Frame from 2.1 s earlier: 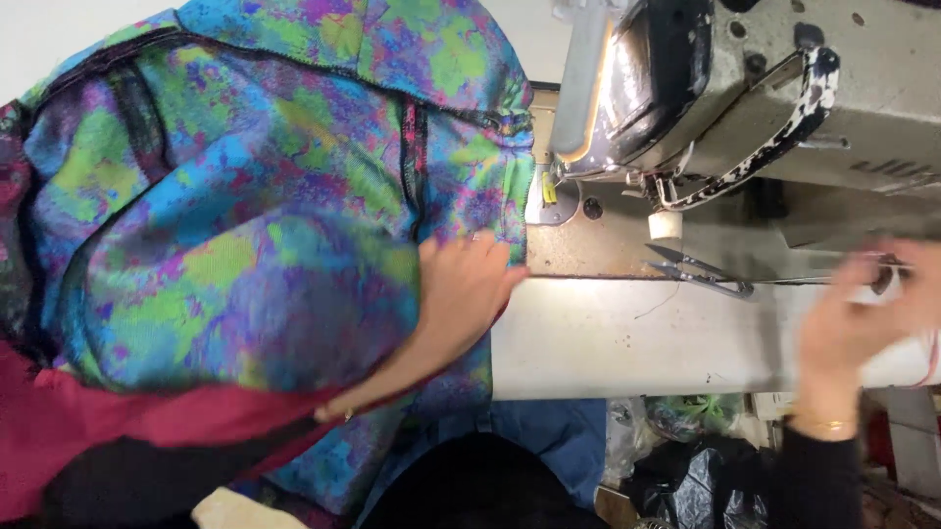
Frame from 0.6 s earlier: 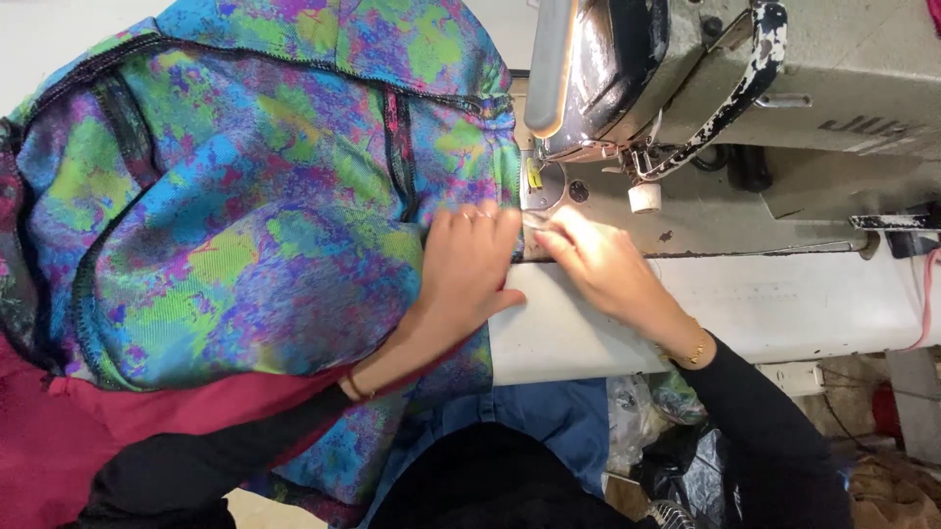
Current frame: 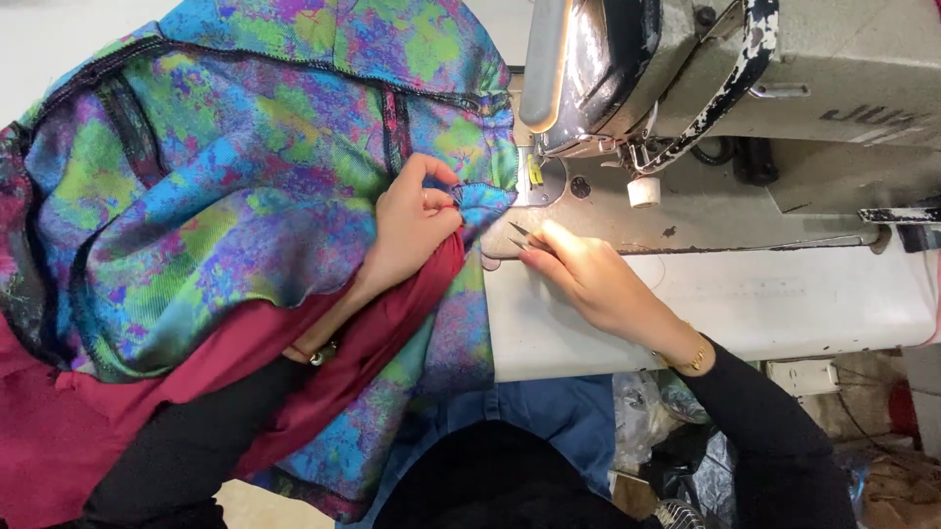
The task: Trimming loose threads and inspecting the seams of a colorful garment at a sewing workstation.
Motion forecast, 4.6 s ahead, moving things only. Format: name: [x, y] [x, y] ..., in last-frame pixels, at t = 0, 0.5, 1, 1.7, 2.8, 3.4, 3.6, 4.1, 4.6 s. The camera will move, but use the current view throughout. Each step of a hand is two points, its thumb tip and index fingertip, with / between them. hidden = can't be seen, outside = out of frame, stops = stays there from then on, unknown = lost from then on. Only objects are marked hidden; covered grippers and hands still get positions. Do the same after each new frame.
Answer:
metal thread snips: [529, 241] [515, 217] [502, 215] [531, 187] [553, 217] [556, 217] [572, 218] [520, 236] [529, 236]
left hand: [445, 217]/[450, 182] [448, 218]/[454, 183] [444, 217]/[455, 181] [477, 228]/[469, 188] [464, 212]/[461, 188] [511, 265]/[514, 244] [524, 332]/[513, 271] [510, 340]/[507, 280] [489, 301]/[484, 283]
right hand: [528, 252]/[535, 262] [509, 221]/[527, 237] [503, 225]/[519, 226] [497, 193]/[504, 200] [523, 215]/[535, 200] [527, 212]/[543, 172] [553, 219]/[566, 194] [518, 251]/[539, 238] [509, 242]/[516, 216]

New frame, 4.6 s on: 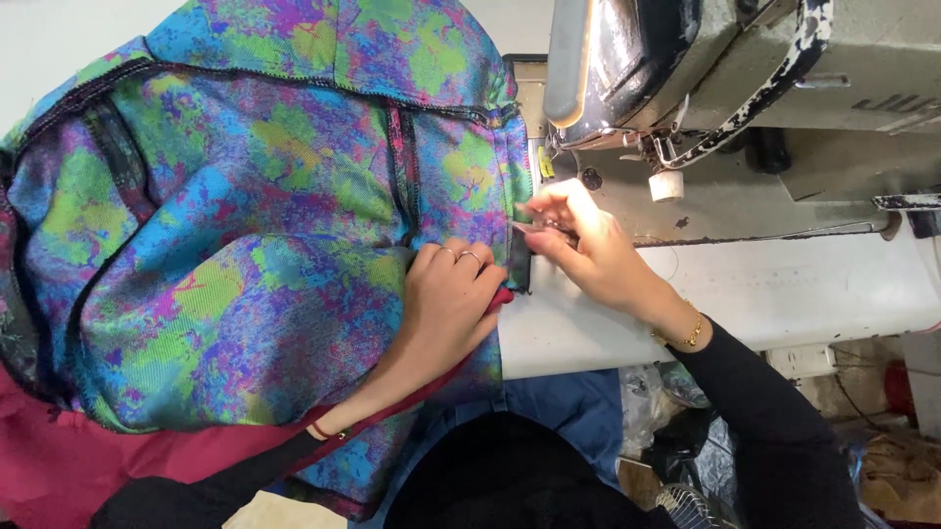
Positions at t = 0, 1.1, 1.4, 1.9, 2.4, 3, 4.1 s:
multicolored garment with maroon panel: [262, 264] [397, 241] [466, 286] [468, 279] [462, 295] stops
metal thread snips: [544, 229] hidden hidden [745, 220] [604, 194] [568, 203] [547, 197]
left hand: [503, 296]/[497, 278] outside [482, 114]/[478, 115] [523, 137]/[467, 139] [507, 153]/[514, 182] [510, 147]/[524, 176] [524, 188]/[528, 175]
right hand: [524, 236]/[530, 209] [697, 328]/[678, 310] [730, 255]/[743, 279] [709, 220]/[722, 201] [573, 194]/[592, 182] [555, 201]/[572, 208] [540, 194]/[526, 167]

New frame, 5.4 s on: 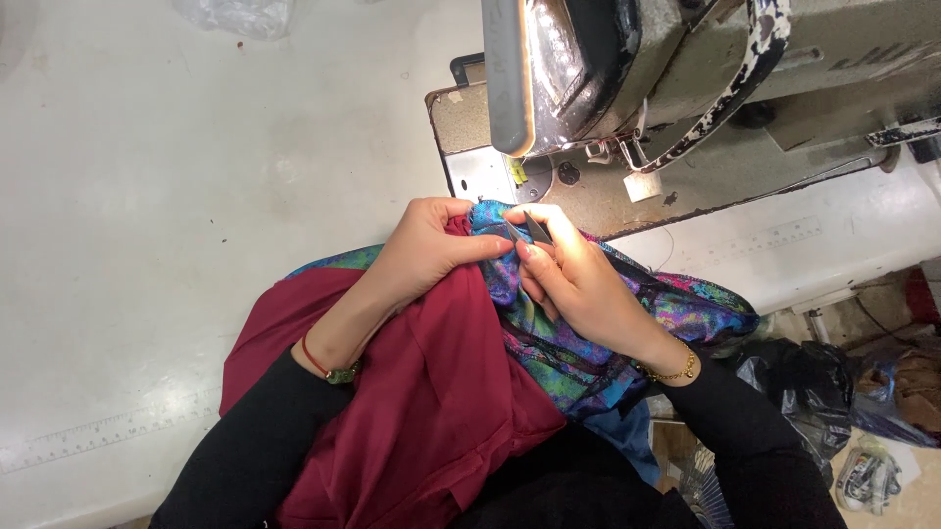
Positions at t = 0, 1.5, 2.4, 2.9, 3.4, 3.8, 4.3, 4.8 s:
multicolored garment with maroon panel: [463, 367] [468, 378] [485, 375] [489, 377] [485, 378] [487, 379] [486, 378] [476, 381]
metal thread snips: [532, 240] [612, 257] [596, 288] [597, 280] [586, 290] [585, 288] stops
left hand: [513, 253]/[517, 237] [519, 251]/[509, 251] [529, 251]/[512, 254] [544, 255]/[531, 261] [544, 253]/[527, 261] [553, 254]/[535, 263] [551, 254]/[533, 261] [541, 277]/[498, 253]
right hand: [528, 246]/[511, 224] [612, 273]/[596, 238] [589, 290]/[572, 257] [590, 285]/[572, 262] [582, 298]/[566, 259] [583, 295]/[565, 258] [579, 294]/[563, 257] [591, 286]/[563, 271]

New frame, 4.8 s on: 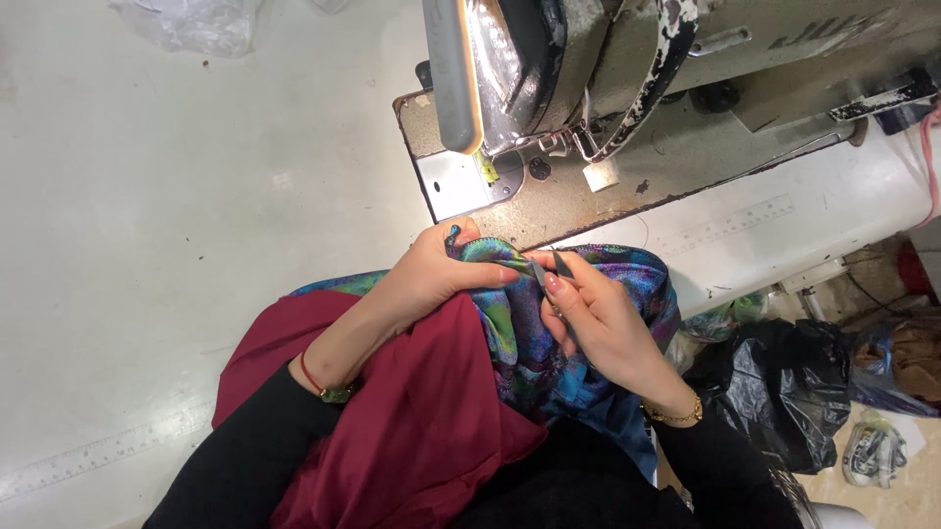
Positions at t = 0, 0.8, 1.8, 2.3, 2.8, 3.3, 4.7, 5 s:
metal thread snips: [554, 275] [573, 272] [604, 266] [623, 263] [532, 305] [719, 242] hidden [714, 257]
left hand: [507, 272]/[463, 251] [506, 275]/[460, 248] [502, 273]/[485, 229] [496, 260]/[468, 294] [483, 294]/[468, 303] [517, 312]/[488, 288] [513, 274]/[490, 234] [512, 293]/[498, 264]
right hand: [553, 278]/[528, 264] [545, 264]/[551, 275] [688, 230]/[695, 228] [588, 275]/[570, 262] [519, 288]/[506, 279] [684, 239]/[669, 258] [577, 223]/[558, 263] [737, 193]/[704, 245]

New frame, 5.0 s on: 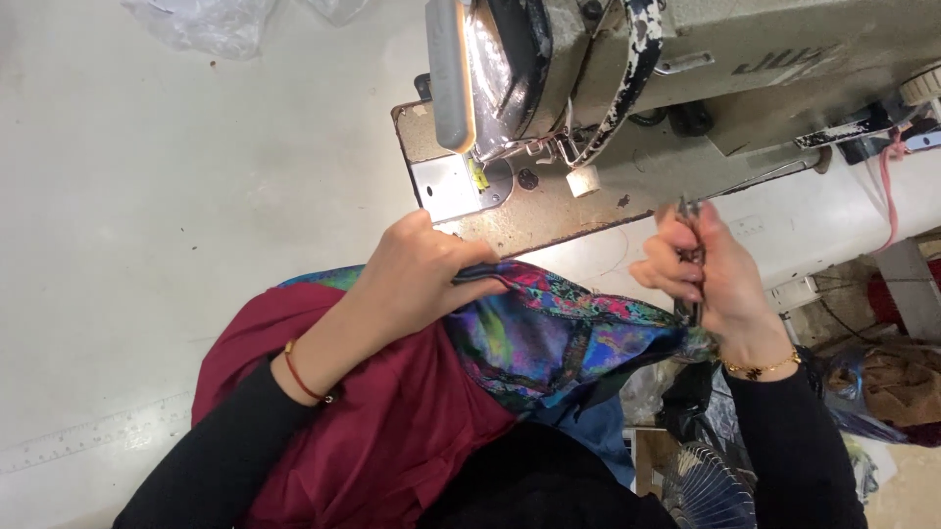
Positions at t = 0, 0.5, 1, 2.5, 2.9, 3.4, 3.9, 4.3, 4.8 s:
multicolored garment with maroon panel: [434, 375] [422, 387] [424, 401] [397, 371] [397, 373] [398, 372] stops
metal thread snips: [688, 262] hidden hidden hidden hidden [530, 290] [538, 268] [540, 267] [545, 257]
left hand: [500, 290]/[488, 262] [481, 261]/[485, 254] [563, 306]/[543, 298] [441, 205]/[461, 229] [498, 247]/[492, 253] [476, 232]/[482, 233] [483, 224]/[475, 240] [486, 230]/[486, 239] [490, 231]/[488, 243]
right hand: [708, 202]/[680, 251] [591, 260]/[594, 280] [597, 242]/[602, 267] [554, 243]/[558, 253] [540, 219]/[549, 245] [540, 293]/[511, 255] [536, 270]/[520, 236] [539, 268]/[524, 239] [545, 256]/[526, 244]

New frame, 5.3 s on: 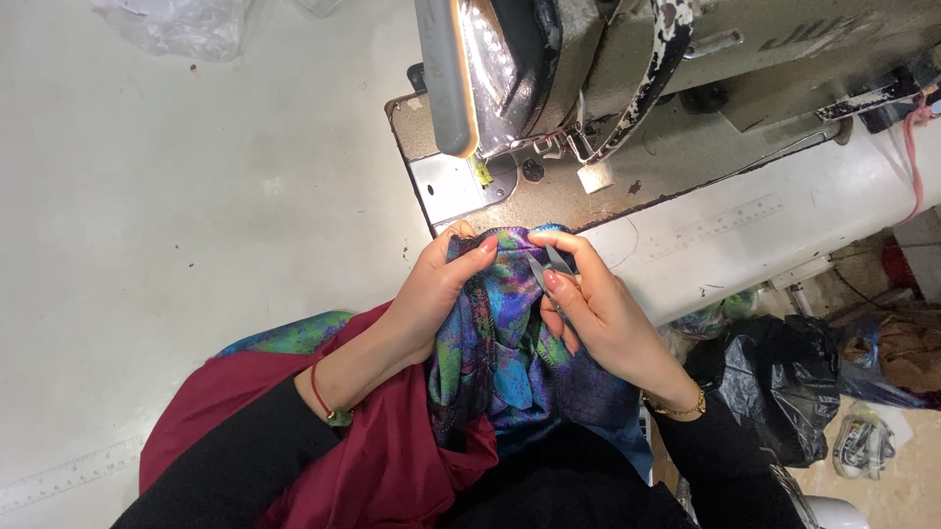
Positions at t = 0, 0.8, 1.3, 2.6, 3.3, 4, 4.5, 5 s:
multicolored garment with maroon panel: [419, 386] [417, 385] [415, 390] [409, 391] [412, 390] [408, 392] [400, 399] [395, 397]
metal thread snips: [553, 275] [568, 257] [561, 251] [540, 273] [542, 272] [567, 256] [623, 232] [675, 210]
left hand: [494, 235]/[486, 251] [501, 234]/[493, 254] [532, 274]/[482, 263] [507, 264]/[455, 258] [511, 265]/[458, 259] [509, 270]/[456, 260] [503, 274]/[452, 255] [497, 275]/[467, 238]
right hand: [551, 275]/[533, 243] [556, 265]/[536, 254] [531, 255]/[544, 264] [535, 284]/[515, 247] [537, 280]/[520, 251] [516, 267]/[528, 258] [511, 276]/[516, 284] [637, 203]/[633, 207]

